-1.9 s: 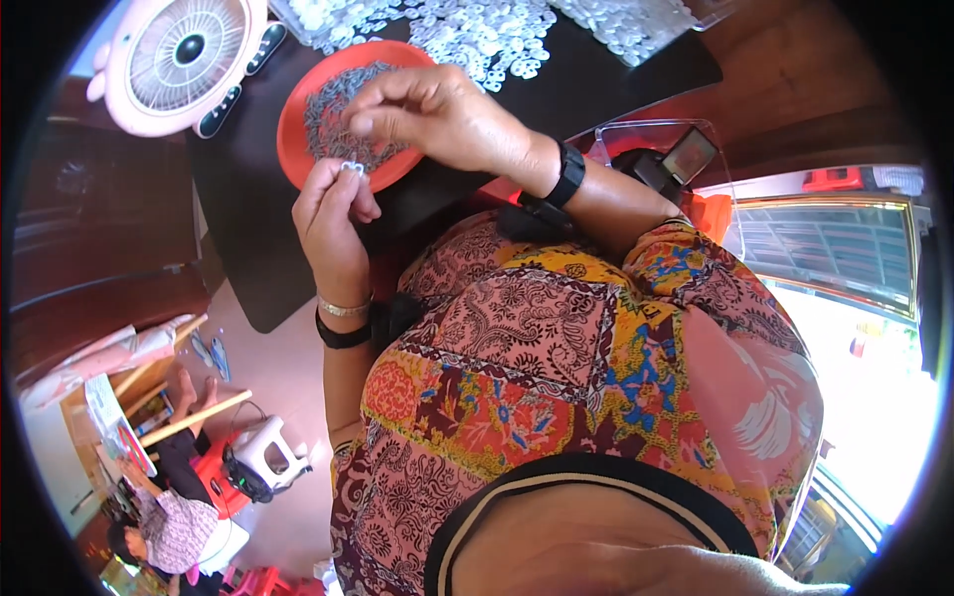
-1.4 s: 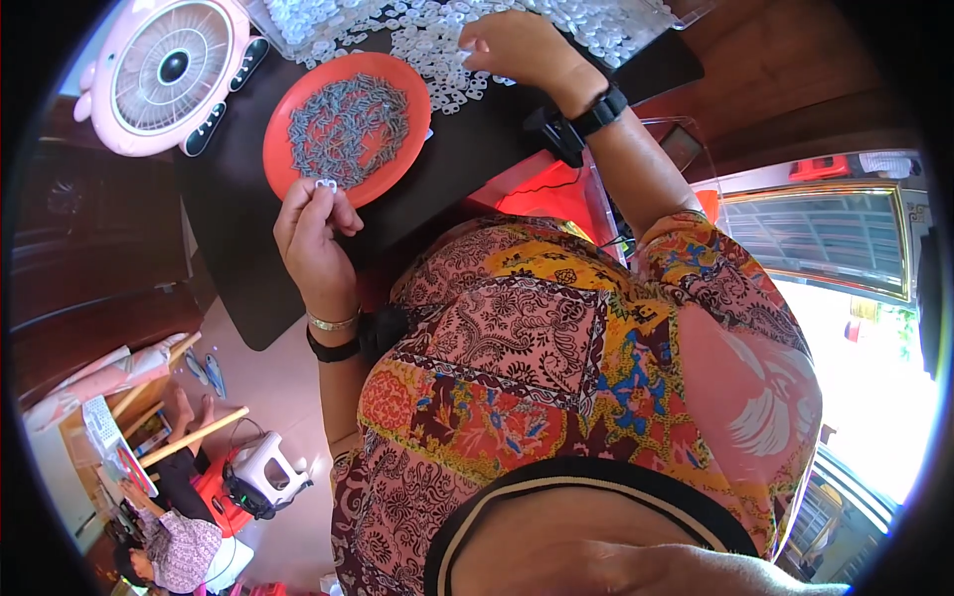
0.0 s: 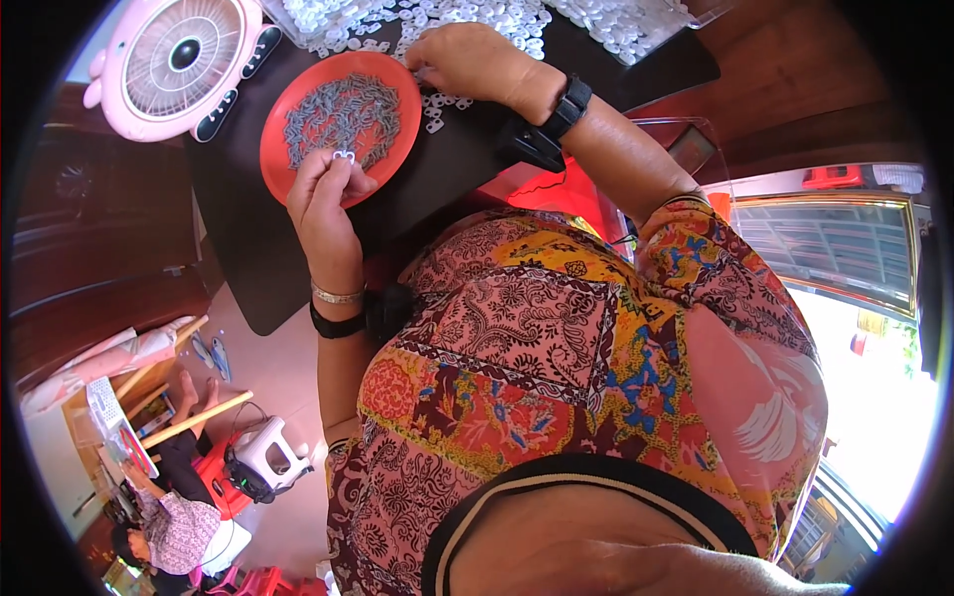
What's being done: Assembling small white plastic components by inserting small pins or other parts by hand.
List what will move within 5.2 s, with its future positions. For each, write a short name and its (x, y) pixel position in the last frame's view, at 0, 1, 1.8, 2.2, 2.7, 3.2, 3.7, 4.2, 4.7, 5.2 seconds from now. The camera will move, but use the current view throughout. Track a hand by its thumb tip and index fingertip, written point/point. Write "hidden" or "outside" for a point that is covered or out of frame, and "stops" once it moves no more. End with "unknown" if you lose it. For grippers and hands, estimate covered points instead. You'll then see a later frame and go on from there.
small white plastic piece with pin: (344, 156) (343, 148) (346, 150) (353, 151) (354, 152) (354, 156) (357, 155) (355, 152) (358, 143) (368, 108)
small white plastic piece: hidden (359, 139) (356, 147) (359, 127) (358, 124) (353, 132) (354, 142) (352, 141) (357, 133) (369, 94)
left hand: (334, 160)/(353, 165) (334, 154)/(358, 154) (335, 155)/(358, 157) (346, 155)/(366, 162) (348, 157)/(364, 169) (349, 159)/(363, 175) (352, 159)/(366, 174) (345, 154)/(364, 166) (363, 148)/(372, 169) (366, 114)/(383, 128)
right hand: (425, 75)/(414, 64) (375, 144)/(351, 133) (376, 148)/(362, 144) (376, 127)/(360, 119) (375, 123)/(360, 114) (370, 131)/(354, 122) (369, 143)/(352, 133) (367, 141)/(350, 135) (377, 132)/(354, 124) (390, 95)/(366, 83)

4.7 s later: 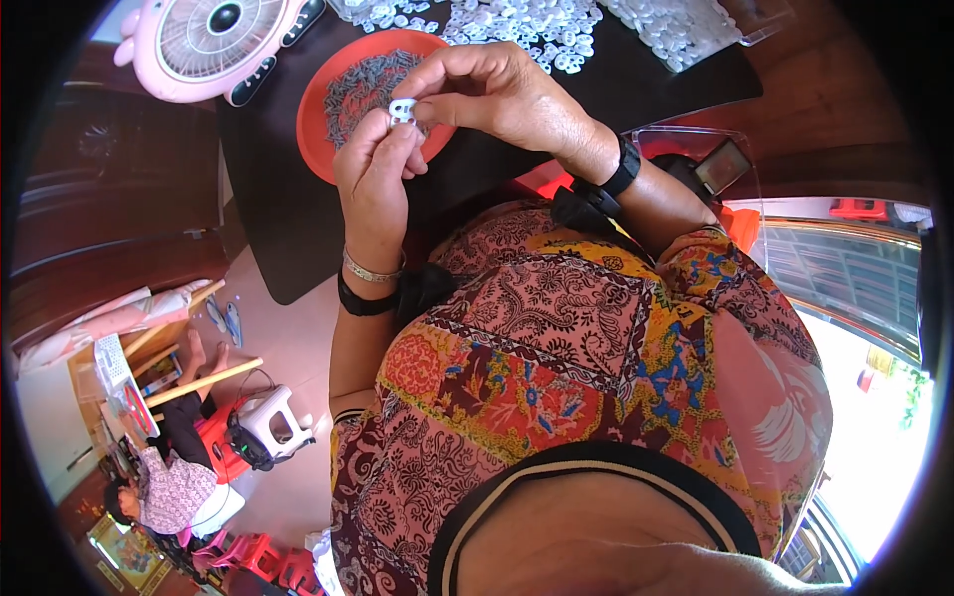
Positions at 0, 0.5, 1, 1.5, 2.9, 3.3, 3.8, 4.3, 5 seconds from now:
small white plastic piece with pin: (401, 119) (415, 85) (416, 78) (425, 91) (426, 103) (424, 108) (424, 111) (413, 118) (418, 126)
small white plastic piece: (401, 109) (417, 71) (425, 64) (425, 80) (425, 93) (423, 100) (423, 106) (411, 109) (417, 124)
left hand: (405, 124)/(413, 146) (413, 91)/(428, 106) (417, 81)/(433, 96) (402, 83)/(439, 82) (393, 92)/(420, 87) (398, 100)/(417, 116) (399, 105)/(420, 124) (381, 113)/(405, 109) (392, 118)/(407, 143)
right hand: (422, 110)/(399, 100) (439, 74)/(415, 59) (441, 82)/(420, 59) (441, 101)/(422, 69) (428, 131)/(411, 82) (424, 140)/(411, 91) (423, 142)/(413, 99) (418, 141)/(409, 102) (417, 147)/(420, 117)

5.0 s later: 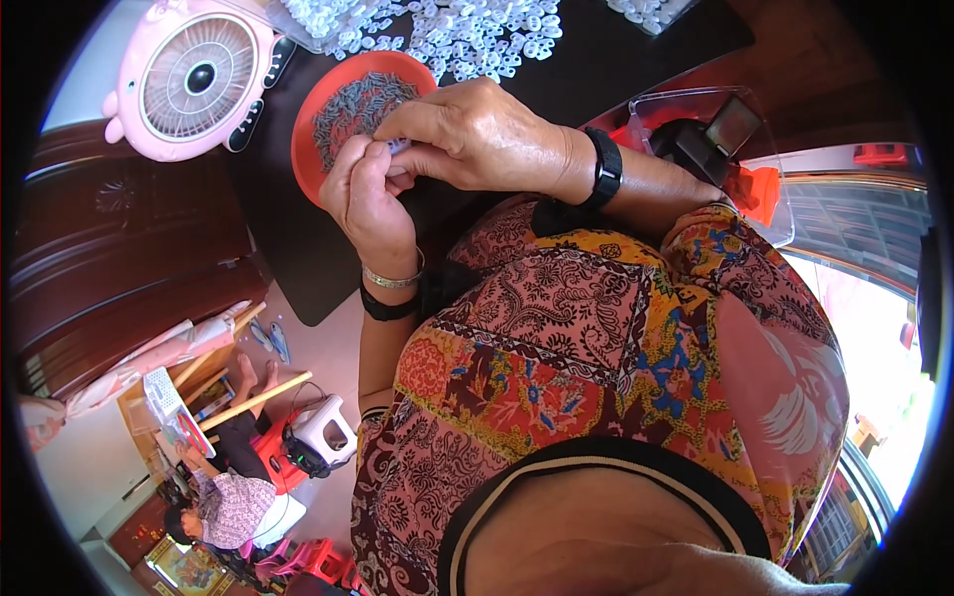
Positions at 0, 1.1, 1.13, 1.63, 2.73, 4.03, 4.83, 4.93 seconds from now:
small white plastic piece with pin: (398, 146) (375, 143) (376, 143) (380, 150) hidden hidden hidden hidden
small white plastic piece: (396, 145) (374, 137) (375, 135) (380, 144) hidden hidden hidden hidden
small white plastic piece: hidden hidden hidden hidden hidden hidden (420, 84) (398, 130)
left hand: (373, 144)/(394, 163) (359, 145)/(379, 147) (361, 145)/(381, 147) (370, 152)/(387, 160) (386, 157)/(414, 167) (336, 182)/(363, 189) (372, 168)/(396, 171) (384, 160)/(408, 167)
right hand: (399, 168)/(396, 139) (393, 156)/(389, 145) (392, 153)/(389, 145) (396, 150)/(399, 158) (416, 169)/(415, 150) (498, 71)/(490, 52) (426, 79)/(428, 84) (406, 127)/(407, 125)

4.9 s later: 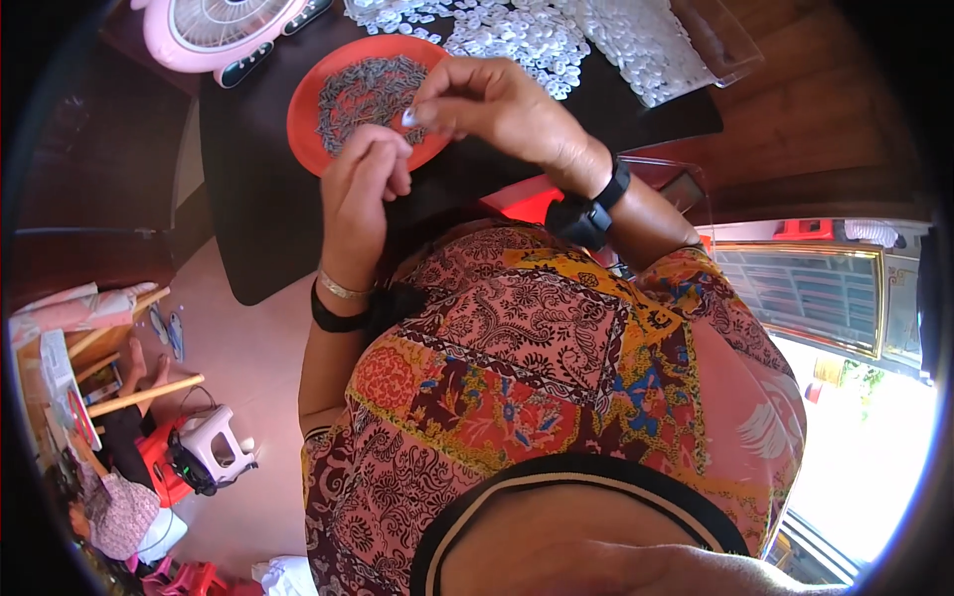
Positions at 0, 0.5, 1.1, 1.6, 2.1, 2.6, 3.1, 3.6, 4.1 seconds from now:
small white plastic piece: (410, 116) (359, 164) (357, 162) (355, 161) (356, 161) (358, 158) (359, 158) (262, 19) outside
small metal pin: hidden hidden hidden hidden hidden (368, 90) (367, 98) (336, 23) outside
left hand: (386, 141)/(404, 157) (350, 165)/(369, 183) (347, 161)/(365, 178) (347, 164)/(366, 179) (350, 163)/(364, 180) (354, 164)/(364, 179) (355, 162)/(368, 178) (246, 25)/(272, 43) outside
right hand: (422, 115)/(419, 115) (404, 136)/(396, 127) (392, 112)/(394, 101) (386, 101)/(388, 91) (381, 98)/(383, 90) (381, 94)/(379, 84) (383, 101)/(373, 88) (340, 18)/(326, 11) outside

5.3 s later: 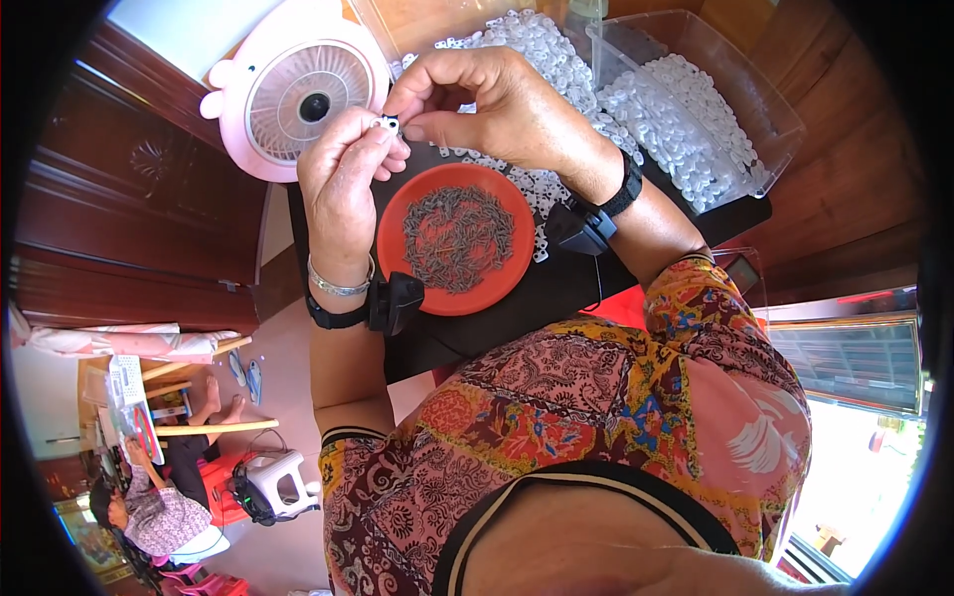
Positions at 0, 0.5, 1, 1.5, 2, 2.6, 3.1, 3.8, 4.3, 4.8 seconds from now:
small white plastic piece: (388, 124) (411, 130) (394, 127) (383, 125) (392, 128) (396, 128) (404, 128) (379, 116) (389, 119) (394, 119)
small metal pin: (400, 125) hidden hidden hidden hidden hidden hidden hidden (403, 100) (403, 116)
left hand: (379, 130)/(397, 145) (403, 139)/(405, 142) (379, 128)/(400, 135) (369, 126)/(389, 133) (374, 130)/(398, 135) (385, 128)/(399, 134) (393, 127)/(401, 136) (366, 118)/(391, 126) (381, 123)/(396, 137) (391, 126)/(403, 143)
right hand: (408, 135)/(392, 120) (416, 124)/(396, 109) (415, 135)/(386, 112) (403, 132)/(397, 117) (422, 123)/(420, 121) (428, 141)/(423, 126) (426, 134)/(425, 126) (419, 117)/(407, 115) (413, 100)/(422, 100) (415, 122)/(406, 115)

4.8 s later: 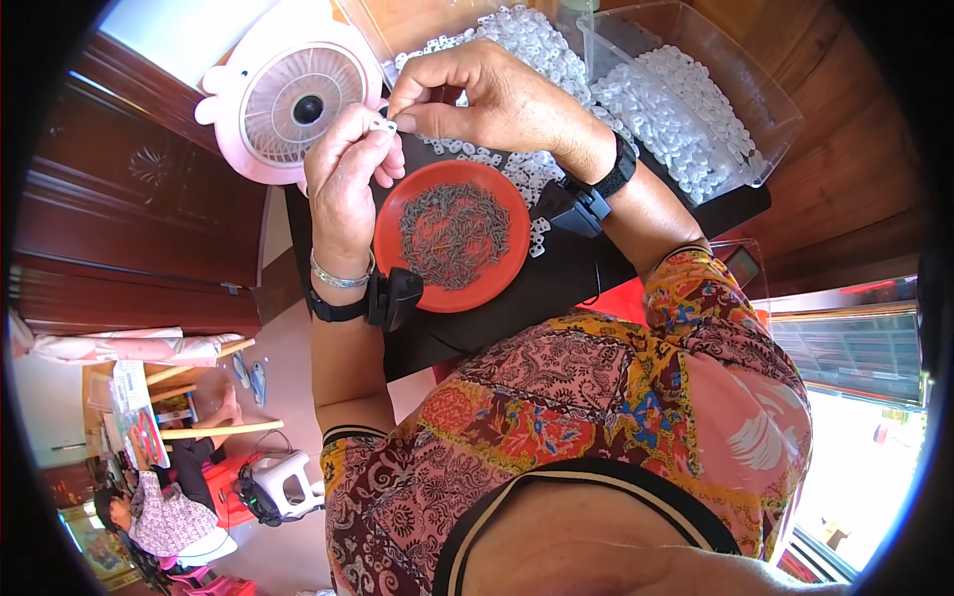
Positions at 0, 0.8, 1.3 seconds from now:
right hand: (404, 126)/(395, 119) (410, 113)/(406, 103) (417, 124)/(411, 114)

